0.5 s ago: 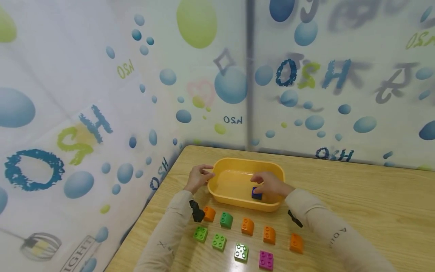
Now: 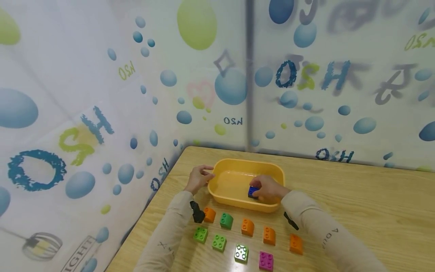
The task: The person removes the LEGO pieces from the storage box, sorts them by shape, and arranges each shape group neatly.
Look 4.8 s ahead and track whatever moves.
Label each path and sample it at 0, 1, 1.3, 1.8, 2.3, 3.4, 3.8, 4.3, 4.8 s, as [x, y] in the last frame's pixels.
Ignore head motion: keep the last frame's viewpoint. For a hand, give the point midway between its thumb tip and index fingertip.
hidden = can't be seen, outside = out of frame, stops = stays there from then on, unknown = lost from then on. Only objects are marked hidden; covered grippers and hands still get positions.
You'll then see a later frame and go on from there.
blue square LEGO brick: [253, 192] [257, 187] [260, 192] [277, 229] [285, 252] [291, 268] stops
right hand: [248, 191] [251, 187] [254, 191] [270, 228] [277, 251] [283, 269] stops

